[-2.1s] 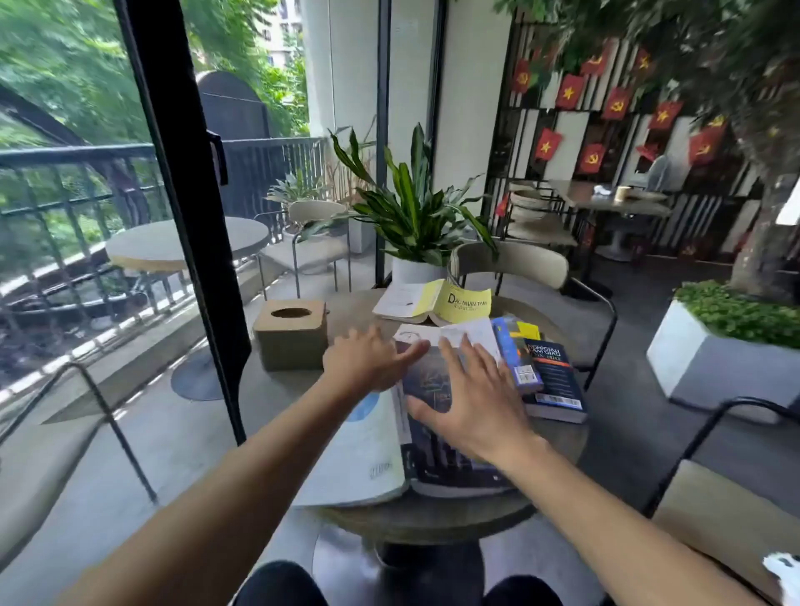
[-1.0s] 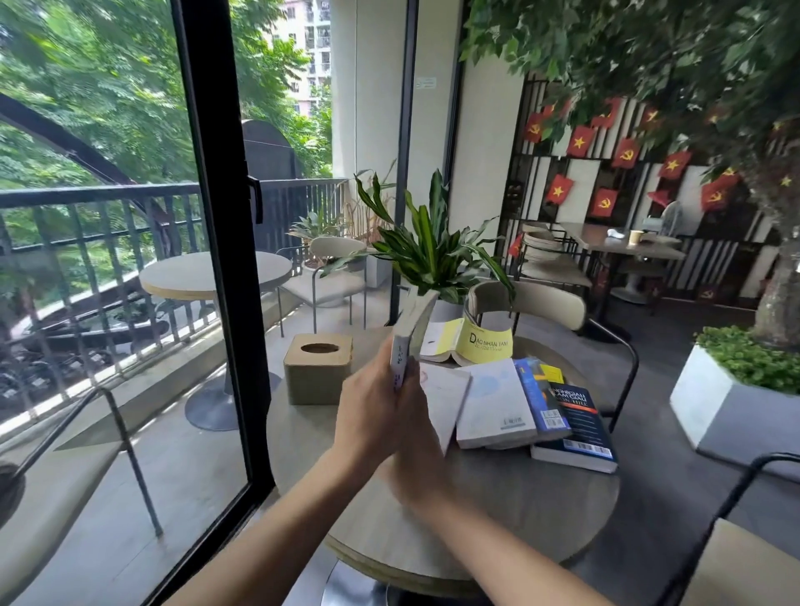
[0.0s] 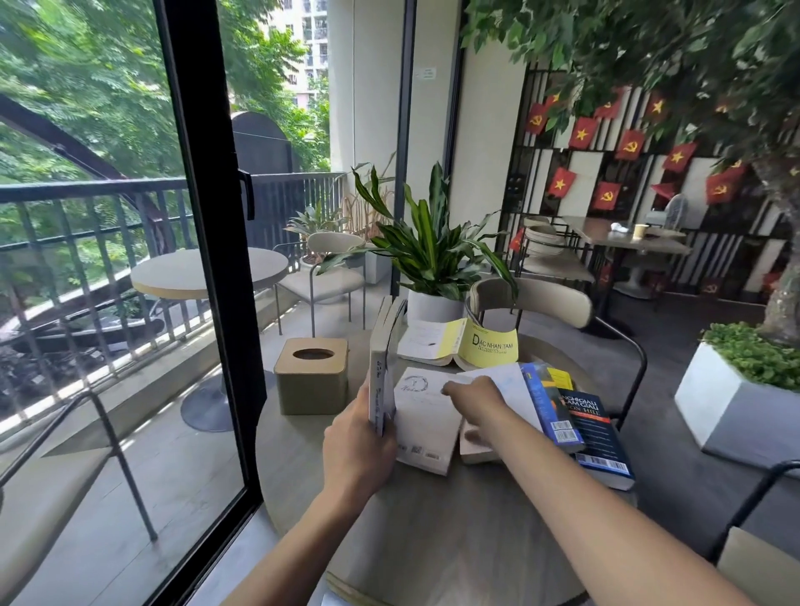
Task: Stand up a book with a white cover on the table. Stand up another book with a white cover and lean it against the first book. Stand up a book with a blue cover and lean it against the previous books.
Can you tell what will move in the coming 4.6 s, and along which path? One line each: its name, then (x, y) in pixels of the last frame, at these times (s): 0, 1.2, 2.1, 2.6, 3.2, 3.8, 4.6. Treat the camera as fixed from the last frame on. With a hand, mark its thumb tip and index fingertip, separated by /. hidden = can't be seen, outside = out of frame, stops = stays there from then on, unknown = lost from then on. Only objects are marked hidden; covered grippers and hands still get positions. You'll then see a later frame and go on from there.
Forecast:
white paperback with dark front cover: (382, 369) (389, 360) (412, 363) (413, 366) (414, 363) (415, 363) (402, 353)
white paperback with clock drawing: (425, 419) (443, 363) (427, 353) (433, 357) (431, 354) (427, 354) (418, 335)
white paperback with pale blue circle: (502, 402) (502, 402) (502, 402) (502, 402) (488, 409) (464, 397) (433, 378)
left hand: (386, 411)/(379, 382) (398, 398)/(387, 378) (431, 415)/(415, 373) (433, 415)/(412, 363) (428, 419)/(411, 362) (428, 422)/(413, 361) (445, 344)/(418, 335)
right hand: (443, 388)/(461, 389) (445, 378)/(450, 368) (398, 357)/(403, 308) (471, 335)/(482, 328) (494, 417)/(526, 397) (482, 388)/(488, 395) (407, 433)/(426, 367)

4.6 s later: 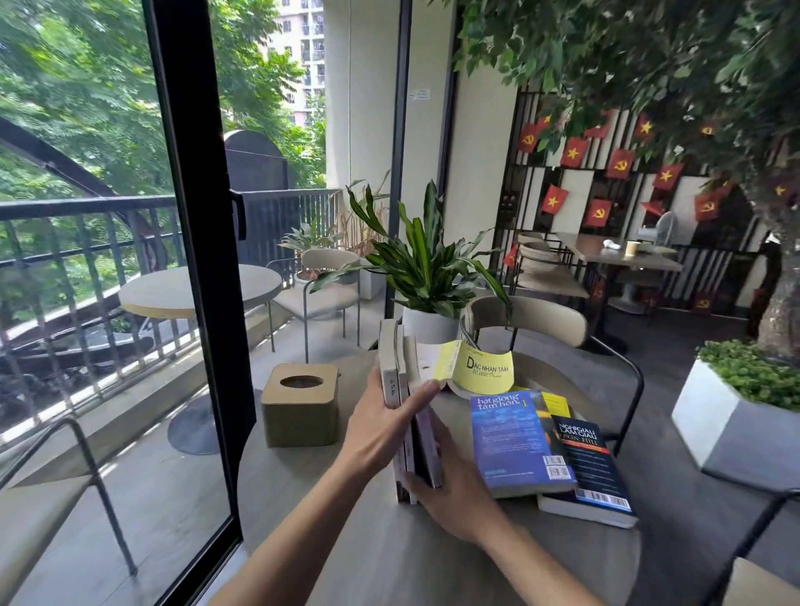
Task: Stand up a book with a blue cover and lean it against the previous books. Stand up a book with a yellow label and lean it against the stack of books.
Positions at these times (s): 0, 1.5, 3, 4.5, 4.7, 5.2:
white paperback with dark front cover: (391, 387) (413, 405) (414, 386) (402, 369) stops
white paperback with clock drawing: (402, 390) (425, 406) (427, 388) (414, 372) stops
white paperback with pale blue circle: (422, 419) (458, 442) (445, 384) (430, 362) (426, 359) (419, 360)
blue paperback: (518, 440) (518, 440) (454, 377) (438, 365) (434, 364) (428, 366)
left hand: (436, 378)/(410, 365) (451, 423)/(414, 376) (470, 441)/(411, 372) (428, 451)/(393, 368) (423, 429)/(395, 373) (428, 424)/(387, 373)
right hand: (397, 470)/(418, 397) (470, 483)/(477, 421) (446, 374)/(439, 353) (391, 408)/(410, 373) (387, 406)/(409, 363) (446, 378)/(457, 347)

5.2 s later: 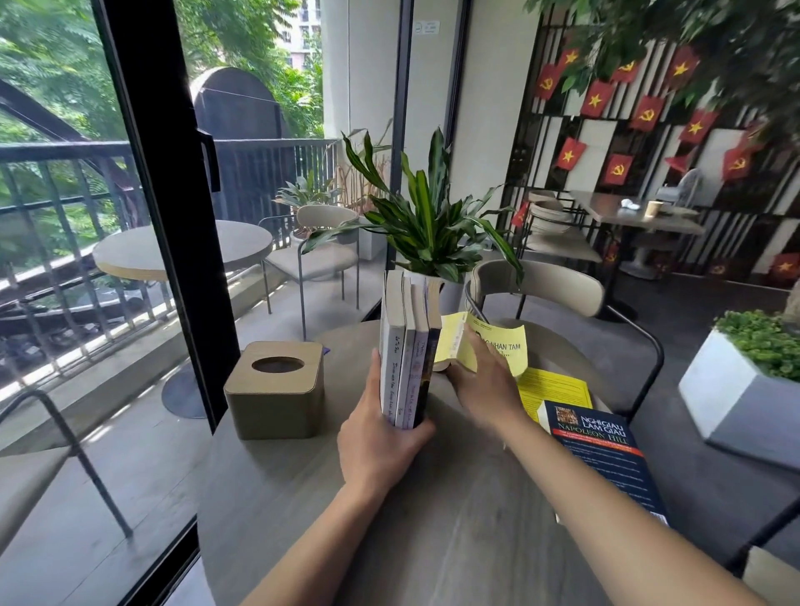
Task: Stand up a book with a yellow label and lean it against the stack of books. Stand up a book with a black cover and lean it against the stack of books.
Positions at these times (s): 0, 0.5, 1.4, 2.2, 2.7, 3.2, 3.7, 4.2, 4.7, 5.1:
white paperback with clock drawing: (406, 359) (407, 357) (404, 356) (406, 373) (398, 359) (404, 362) (405, 369) (404, 375) (407, 375) (413, 373)
white paperback with pale blue circle: (418, 360) (419, 357) (414, 358) (418, 374) (411, 363) (416, 365) (418, 372) (416, 379) (419, 379) (427, 375)
blue paperback: (430, 360) (432, 357) (429, 358) (433, 375) (425, 365) (430, 369) (432, 375) (432, 385) (434, 384) (442, 378)
pale yellow and white book: (478, 346) (479, 341) (495, 337) (457, 377) (439, 371) (444, 374) (452, 383) (457, 396) (459, 393) (455, 390)
black paperback: (606, 460) (606, 460) (606, 460) (606, 460) (606, 460) (606, 460) (606, 460) (588, 463) (573, 447) (495, 379)
left hand: (428, 420)/(379, 356) (431, 421)/(382, 353) (429, 422)/(382, 359) (437, 442)/(400, 381) (458, 405)/(398, 348) (462, 405)/(394, 346) (467, 402)/(397, 349) (465, 403)/(400, 349) (469, 405)/(400, 355) (472, 409)/(406, 352)
right hand: (451, 362)/(465, 324) (459, 354)/(445, 327) (520, 346)/(546, 328) (439, 434)/(439, 397) (379, 470)/(413, 392) (382, 453)/(415, 392) (433, 473)/(451, 399) (557, 436)/(603, 430) (581, 416)/(611, 435) (487, 381)/(516, 374)

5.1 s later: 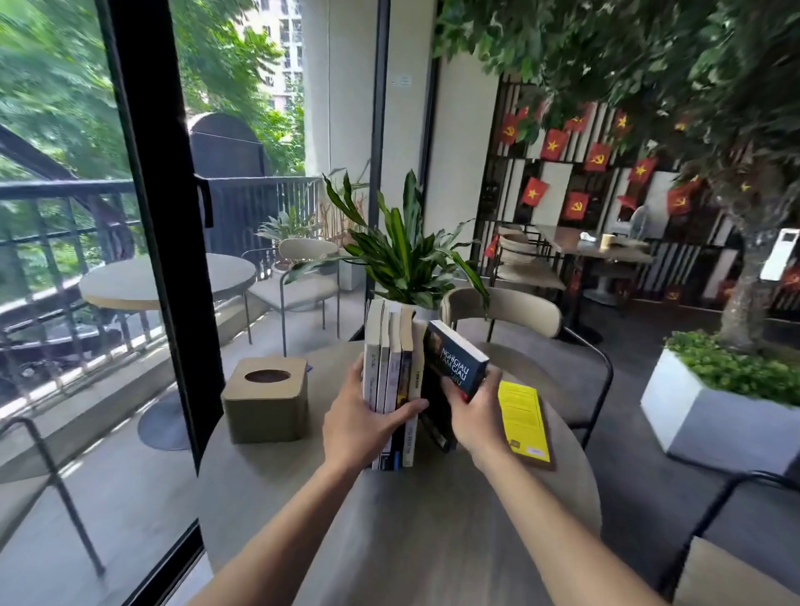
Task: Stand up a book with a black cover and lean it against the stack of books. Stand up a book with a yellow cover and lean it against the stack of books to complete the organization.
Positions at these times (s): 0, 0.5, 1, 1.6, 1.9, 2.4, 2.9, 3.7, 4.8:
black paperback: (451, 381) (428, 388) (421, 387) (421, 388) (422, 391) (423, 396) (422, 396) (418, 392) (416, 393)
bright yellow paperback: (522, 421) (522, 421) (522, 421) (522, 421) (498, 410) (502, 414) (471, 377) (426, 385) (421, 384)
olive tissue box with tan lid: (266, 399) (266, 399) (266, 399) (266, 399) (266, 399) (266, 399) (266, 399) (266, 399) (315, 409)
left hand: (429, 400)/(377, 359) (422, 451)/(371, 361) (418, 441)/(371, 364) (425, 430)/(363, 396) (426, 432)/(363, 398) (427, 432)/(365, 404) (420, 451)/(366, 380) (414, 433)/(374, 374) (392, 423)/(358, 366)
right hand: (444, 382)/(467, 376) (380, 408)/(419, 355) (375, 403)/(422, 358) (401, 395)/(424, 364) (471, 396)/(501, 376) (477, 422)/(539, 421) (466, 398)/(473, 393) (385, 456)/(418, 381) (390, 453)/(420, 387)

